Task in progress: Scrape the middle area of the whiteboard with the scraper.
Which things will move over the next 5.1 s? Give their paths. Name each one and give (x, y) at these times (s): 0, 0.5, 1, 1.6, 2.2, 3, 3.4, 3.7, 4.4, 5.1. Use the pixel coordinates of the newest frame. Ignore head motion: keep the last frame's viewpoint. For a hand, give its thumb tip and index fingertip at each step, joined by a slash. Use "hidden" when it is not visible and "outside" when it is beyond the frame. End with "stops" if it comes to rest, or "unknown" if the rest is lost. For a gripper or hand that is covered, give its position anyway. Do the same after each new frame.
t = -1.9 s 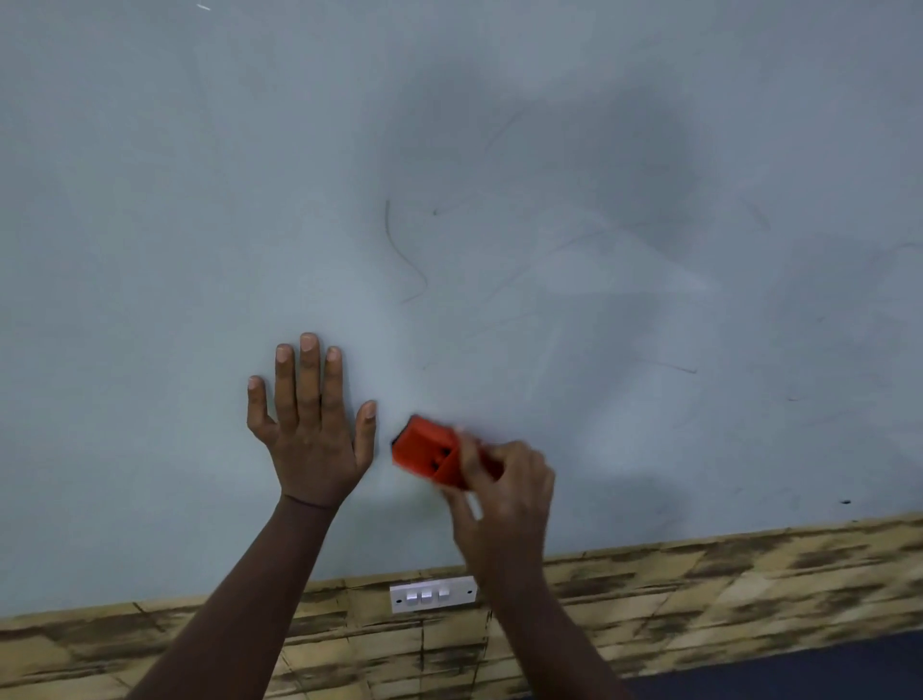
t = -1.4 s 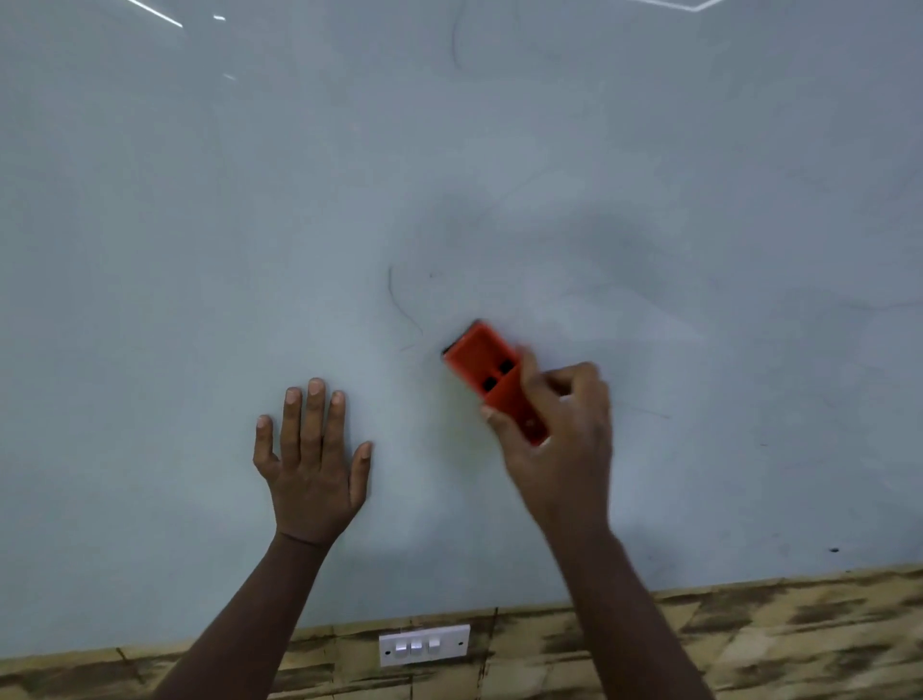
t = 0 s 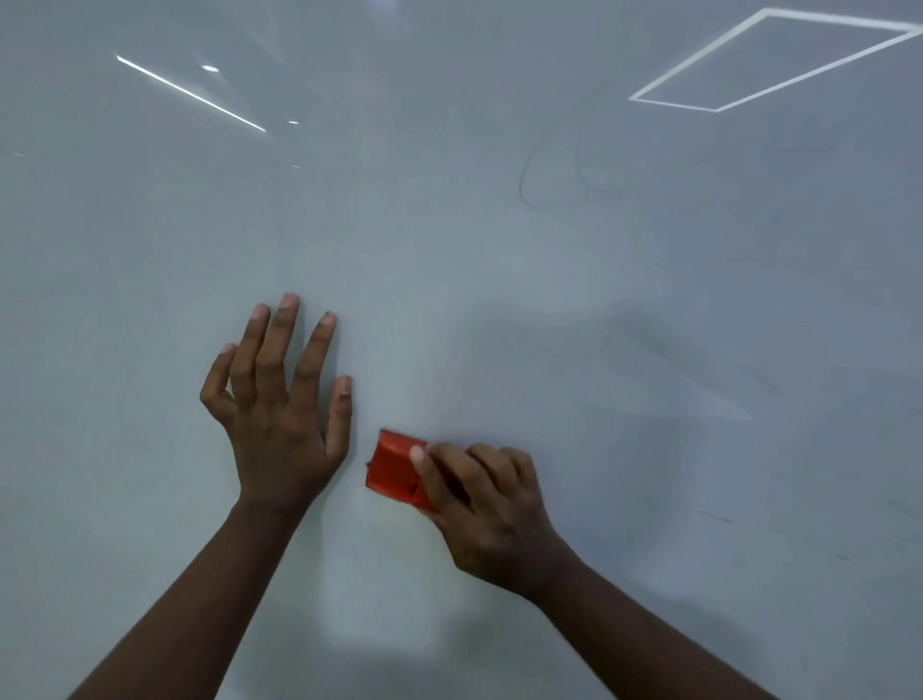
red whiteboard eraser: (412, 475) (588, 258) (443, 372) (604, 88) (555, 55) outside outside outside outside outside
left hand: (332, 373)/(309, 315) (335, 355)/(308, 297) (342, 154)/(307, 49) (346, 151)/(313, 47) outside outside outside outside outside outside
right hand: (423, 490)/(427, 440) (583, 280)/(630, 222) (460, 383)/(443, 350) (589, 152)/(610, 77) (578, 88)/outside outside outside outside outside outside

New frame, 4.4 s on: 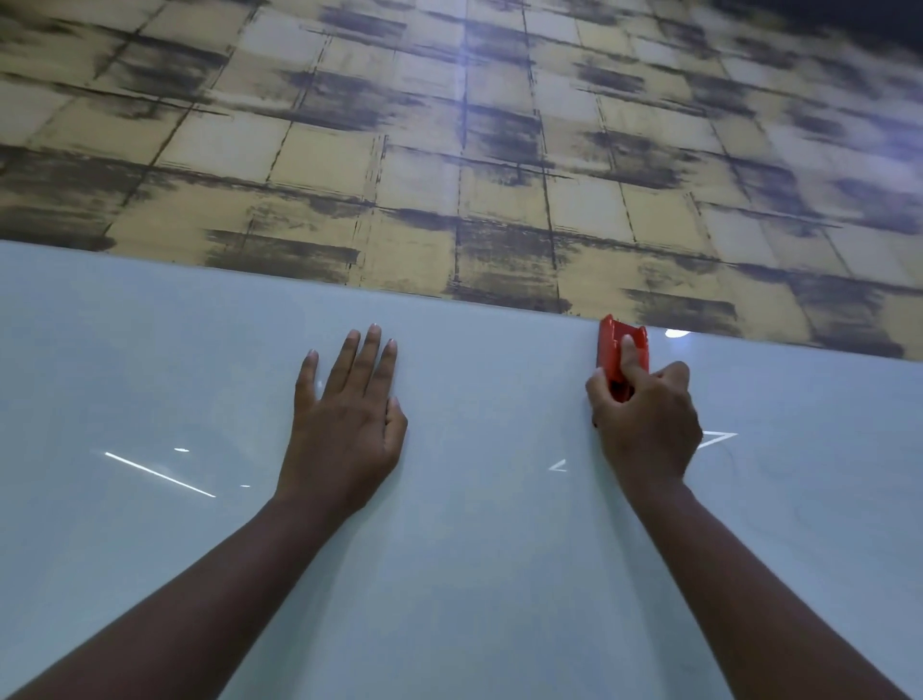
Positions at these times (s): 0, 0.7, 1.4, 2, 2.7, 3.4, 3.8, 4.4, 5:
red whiteboard eraser: (623, 355) (569, 351) (571, 422) (657, 497) (791, 579) outside outside outside outside
left hand: (386, 401)/(380, 344) (386, 402)/(380, 347) (516, 452)/(500, 386) (518, 502)/(512, 432) (510, 578)/(504, 502) (514, 689)/(507, 597) outside/(505, 648) outside outside
right hand: (602, 367)/(642, 335) (554, 371)/(580, 326) (570, 460)/(585, 391) (645, 544)/(656, 474) (772, 623)/(799, 550) outside/(768, 692) outside outside outside

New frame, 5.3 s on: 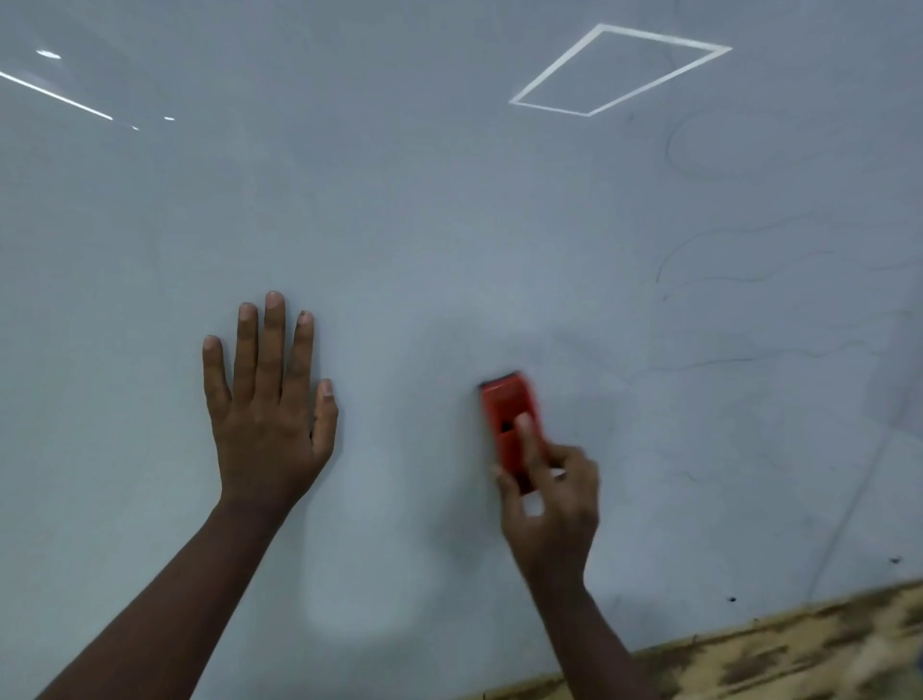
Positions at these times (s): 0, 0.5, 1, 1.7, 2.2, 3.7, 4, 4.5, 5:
red whiteboard eraser: (515, 427) (435, 500) (541, 450) (546, 511) (474, 633) (538, 603) (604, 558) (623, 603) (537, 610)
left hand: (313, 373)/(285, 310) (318, 411)/(290, 354) (331, 481)/(304, 431) (333, 491)/(305, 443) (350, 537)/(327, 494) (440, 561)/(444, 515) (442, 570)/(443, 526) (447, 580)/(443, 536) (467, 586)/(441, 539)
right hand: (504, 464)/(529, 419) (438, 547)/(466, 495) (526, 481)/(576, 439) (523, 541)/(575, 508) (446, 669)/(491, 632) (515, 630)/(545, 601) (590, 573)/(618, 561) (605, 603)/(629, 603) (519, 629)/(559, 602)

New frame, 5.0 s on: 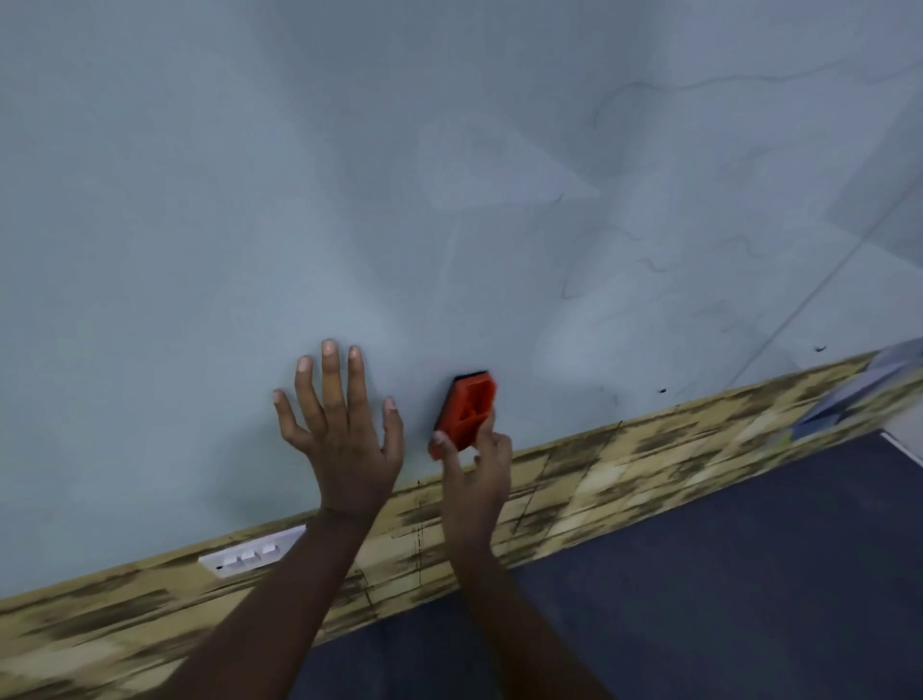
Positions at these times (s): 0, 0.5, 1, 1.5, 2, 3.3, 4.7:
red whiteboard eraser: (463, 413) (581, 421) (567, 383) (609, 285) (510, 378) (754, 62) outside
left hand: (378, 396)/(337, 349) (443, 319)/(419, 264) (471, 313)/(447, 265) (470, 318)/(445, 270) (431, 296)/(427, 245) (389, 44)/outside outside
right hand: (442, 431)/(487, 404) (583, 416)/(570, 429) (558, 406)/(581, 379) (607, 316)/(644, 256) (518, 404)/(521, 350) (746, 102)/(789, 41) outside

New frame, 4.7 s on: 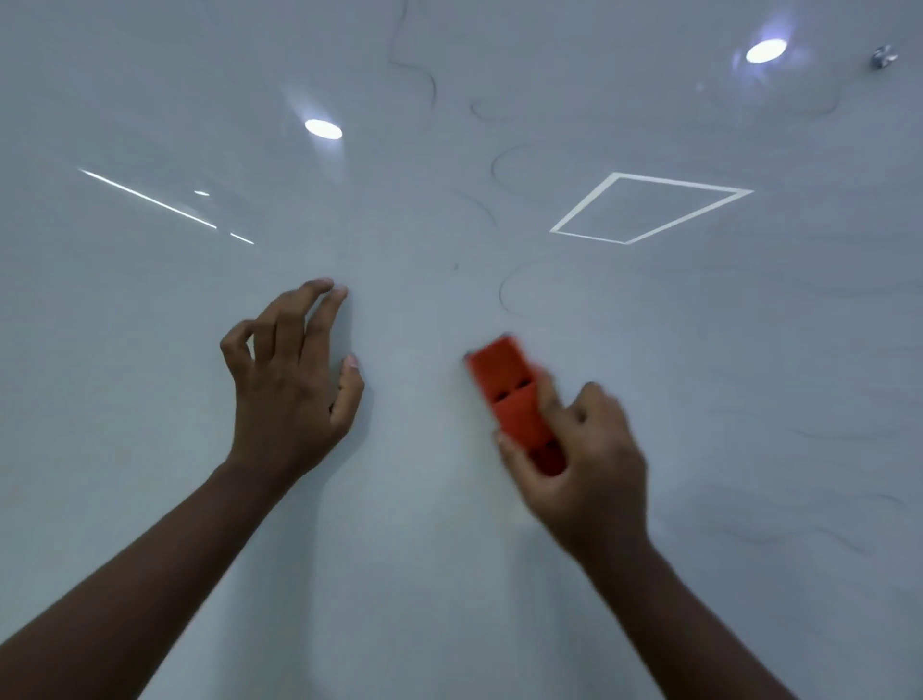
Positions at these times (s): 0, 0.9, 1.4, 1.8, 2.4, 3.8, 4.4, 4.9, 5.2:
red whiteboard eraser: (515, 400) (515, 273) (577, 180) (587, 153) (582, 60) outside (569, 66) (855, 82) (743, 112)
left hand: (333, 344)/(316, 275) (317, 284)/(290, 203) (317, 275)/(289, 196) (305, 177)/(270, 80) (299, 148)/(270, 57) (313, 74)/outside (511, 81)/outside (583, 128)/(563, 53) (574, 145)/(563, 67)
right hand: (501, 444)/(534, 382) (508, 299)/(551, 250) (586, 208)/(636, 152) (539, 195)/(589, 147) (562, 90)/(625, 35) (499, 20)/outside (574, 103)/(620, 28) (836, 106)/(916, 71) (713, 150)/(769, 104)

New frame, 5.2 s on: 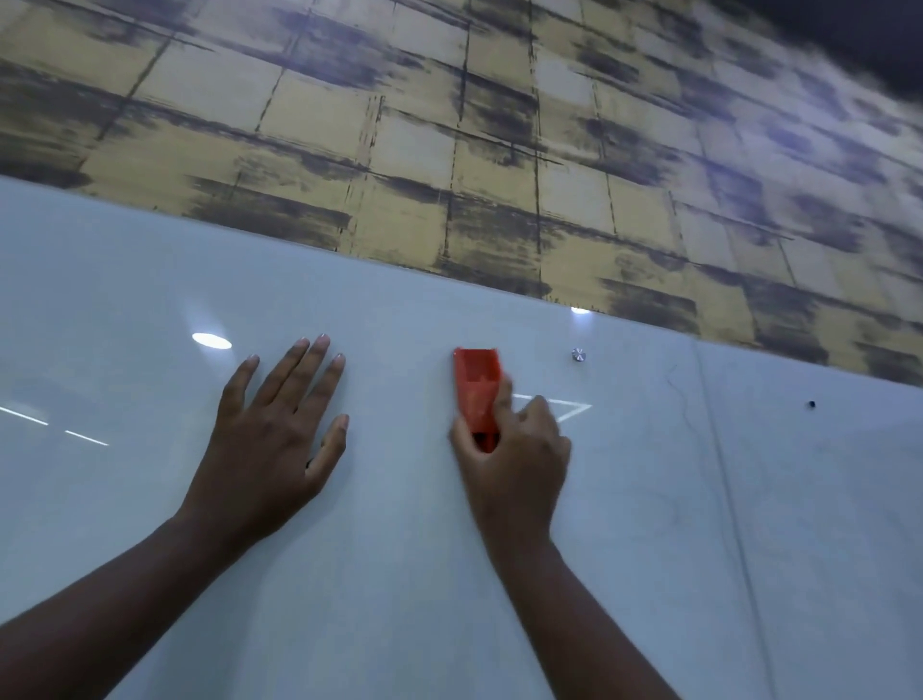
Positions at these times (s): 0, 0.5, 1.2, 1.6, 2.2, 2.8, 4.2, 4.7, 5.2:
red whiteboard eraser: (479, 394) (567, 465) (354, 682) (571, 563) outside outside outside outside outside
left hand: (331, 419)/(325, 355) (293, 468)/(300, 399) (225, 630)/(234, 532) (195, 682)/(209, 578) outside/(326, 681) outside outside outside outside
right hand: (458, 423)/(499, 387) (555, 492)/(592, 457) outside/(386, 629) (557, 602)/(595, 539) outside outside outside outside outside

